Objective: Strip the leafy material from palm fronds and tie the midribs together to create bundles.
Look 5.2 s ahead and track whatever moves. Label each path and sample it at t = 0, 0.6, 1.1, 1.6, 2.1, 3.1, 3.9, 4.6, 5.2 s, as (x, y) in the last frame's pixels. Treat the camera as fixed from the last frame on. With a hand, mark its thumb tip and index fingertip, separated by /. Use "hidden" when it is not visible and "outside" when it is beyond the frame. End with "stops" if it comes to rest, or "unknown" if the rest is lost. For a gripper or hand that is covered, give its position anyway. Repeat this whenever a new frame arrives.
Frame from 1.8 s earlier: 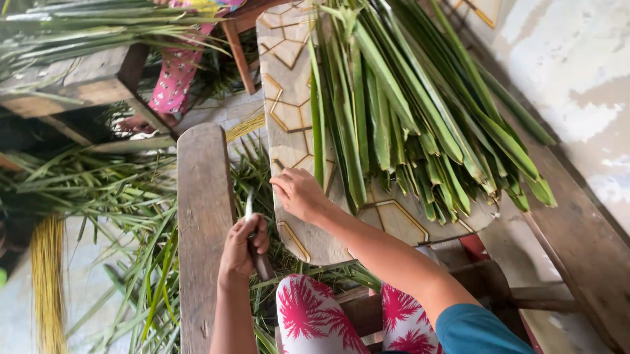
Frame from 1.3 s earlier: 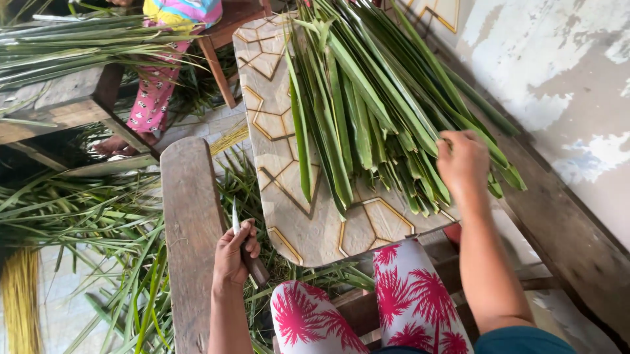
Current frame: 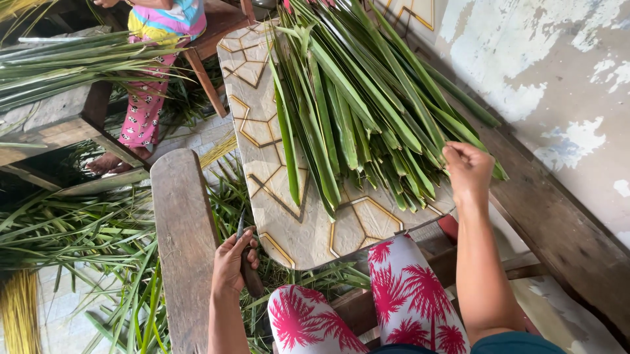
green palm leaflet: (407, 87) (311, 128) (303, 126) (306, 132) (306, 132) (306, 132) hidden hidden hidden
green palm leaflet: hidden hidden hidden hidden (384, 88) (324, 107) (311, 121) hidden hidden
green palm leaflet: hidden hidden hidden hidden hidden hidden hidden (400, 76) (374, 76)
right hand: (445, 153)/(444, 144) (355, 211)/(348, 192) (331, 213)/(324, 196) (410, 151)/(410, 148) (410, 143)/(418, 136) (370, 172)/(373, 176) (424, 154)/(432, 145) (461, 132)/(458, 130) (440, 137)/(439, 133)

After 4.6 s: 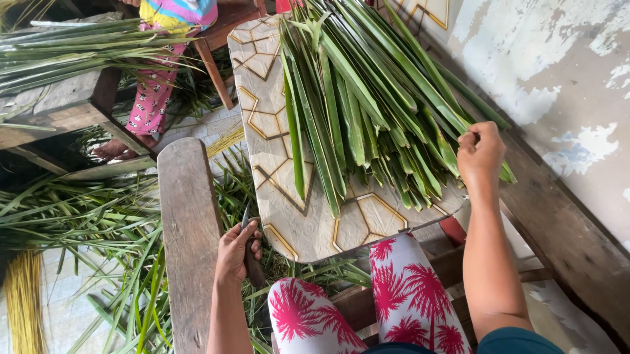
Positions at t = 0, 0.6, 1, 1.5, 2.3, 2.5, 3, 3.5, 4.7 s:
green palm leaflet: (411, 75) (384, 74) (321, 101) (337, 104) (330, 124) stops
green palm leaflet: hidden hidden hidden (437, 101) (434, 97) (427, 84) (400, 71) (318, 94) (350, 115)
right hand: (470, 135)/(468, 132) (449, 138)/(449, 134) (401, 165)/(399, 160) (373, 190)/(364, 180) (480, 151)/(489, 147) (491, 139)/(487, 138) (469, 137)/(470, 135) (429, 150)/(427, 143) (390, 184)/(389, 181)

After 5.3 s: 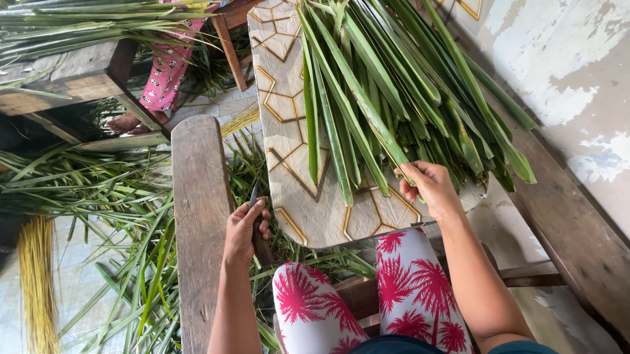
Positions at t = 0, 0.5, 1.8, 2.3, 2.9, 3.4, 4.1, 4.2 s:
green palm leaflet: (364, 103) (368, 100) (341, 118) (341, 118) (341, 118) (341, 118) hidden hidden
long green palm leaflet: (470, 81) (470, 81) (483, 82) (492, 79) (492, 67) (342, 62) (245, 167) (230, 183)
left hand: (263, 201)/(265, 200) (263, 202)/(266, 200) (263, 202)/(267, 200) (263, 203)/(267, 200) (262, 202)/(267, 200) (262, 202)/(266, 201) (251, 197)/(259, 194) (254, 198)/(263, 196)
right hand: (401, 166)/(397, 172) (407, 164)/(404, 181) (506, 173)/(537, 149) (538, 156)/(523, 160) (526, 148)/(526, 150) (476, 159)/(463, 156) (373, 205)/(364, 198) (356, 222)/(346, 215)

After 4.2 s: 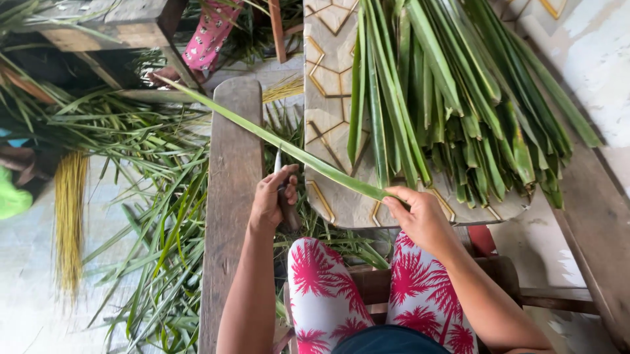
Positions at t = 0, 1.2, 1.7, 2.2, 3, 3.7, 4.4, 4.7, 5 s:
small knife with dark handle: (282, 190) (294, 192) (299, 195) (291, 190) (281, 190) (275, 186) (280, 185) (272, 187) (273, 187)
long green palm leaflet: (281, 144) (245, 147) (244, 133) (240, 124) (252, 105) (222, 118) (226, 120) (202, 134) (210, 129)
left hand: (288, 167)/(296, 167) (305, 174)/(302, 179) (314, 176)/(312, 185) (304, 172)/(301, 181) (281, 163)/(283, 168) (274, 164)/(274, 170) (278, 166)/(281, 167) (271, 165)/(274, 166) (271, 165)/(273, 165)
right hand: (388, 209)/(379, 200) (354, 196)/(353, 194) (330, 195)/(330, 197) (322, 191)/(322, 193) (303, 178)/(303, 178) (293, 181)/(289, 180) (303, 153)/(299, 150) (300, 156)/(296, 150) (293, 163)/(291, 160)

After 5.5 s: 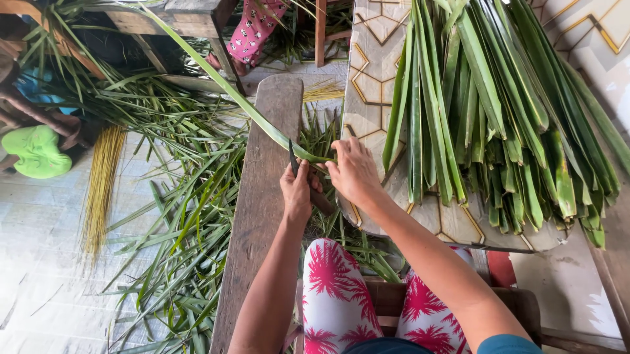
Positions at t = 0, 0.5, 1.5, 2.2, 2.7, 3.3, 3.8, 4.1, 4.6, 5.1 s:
small knife with dark handle: (302, 181) (299, 178) (305, 182) (323, 186) (321, 189) (299, 185) (317, 192) (319, 192) (319, 192) (311, 192)
long green palm leaflet: (241, 101) (202, 102) (244, 122) (254, 120) (248, 119) (252, 128) (257, 134) (264, 134) (265, 139) (275, 134)
left hand: (305, 162)/(308, 163) (303, 161)/(307, 161) (308, 159)/(311, 159) (319, 159)/(328, 156) (324, 170)/(329, 153) (296, 162)/(300, 156) (315, 168)/(319, 162) (318, 167)/(321, 160) (321, 168)/(324, 163) (315, 166)/(318, 162)
right hand: (331, 162)/(334, 149) (325, 164)/(331, 172) (320, 151)/(324, 150) (332, 138)/(332, 139) (336, 140)/(332, 139) (334, 160)/(328, 155) (347, 193)/(350, 137) (340, 178)/(338, 153) (332, 163)/(332, 165) (340, 178)/(340, 183)

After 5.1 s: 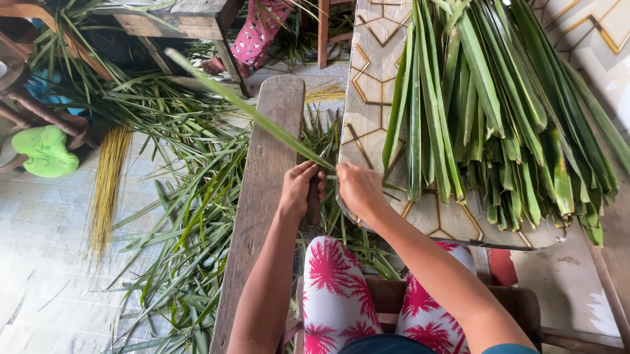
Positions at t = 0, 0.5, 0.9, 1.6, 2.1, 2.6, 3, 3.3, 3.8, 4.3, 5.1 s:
small knife with dark handle: (314, 191) (307, 187) (319, 191) (304, 187) (325, 195) (308, 194) (304, 190) (302, 188) (288, 181) (267, 178) (294, 182)
long green palm leaflet: (279, 133) (281, 138) (293, 140) (313, 161) (335, 165) (344, 184) (358, 207) (371, 226) (387, 253) (387, 262) (341, 214)
left hand: (318, 164)/(321, 161) (308, 159)/(312, 157) (324, 165)/(328, 162) (305, 160)/(308, 158) (332, 171)/(336, 169) (311, 165)/(315, 161) (309, 161)/(311, 157) (308, 159)/(311, 157) (291, 155)/(293, 149) (264, 156)/(265, 146) (300, 160)/(299, 150)
right hand: (343, 177)/(342, 182) (353, 189)/(352, 186) (334, 168)/(336, 166) (351, 190)/(351, 195) (340, 175)/(342, 171) (351, 193)/(353, 195) (368, 222)/(372, 223) (386, 245)/(389, 245) (420, 290)/(428, 291) (436, 304)/(444, 306) (354, 227)/(358, 224)

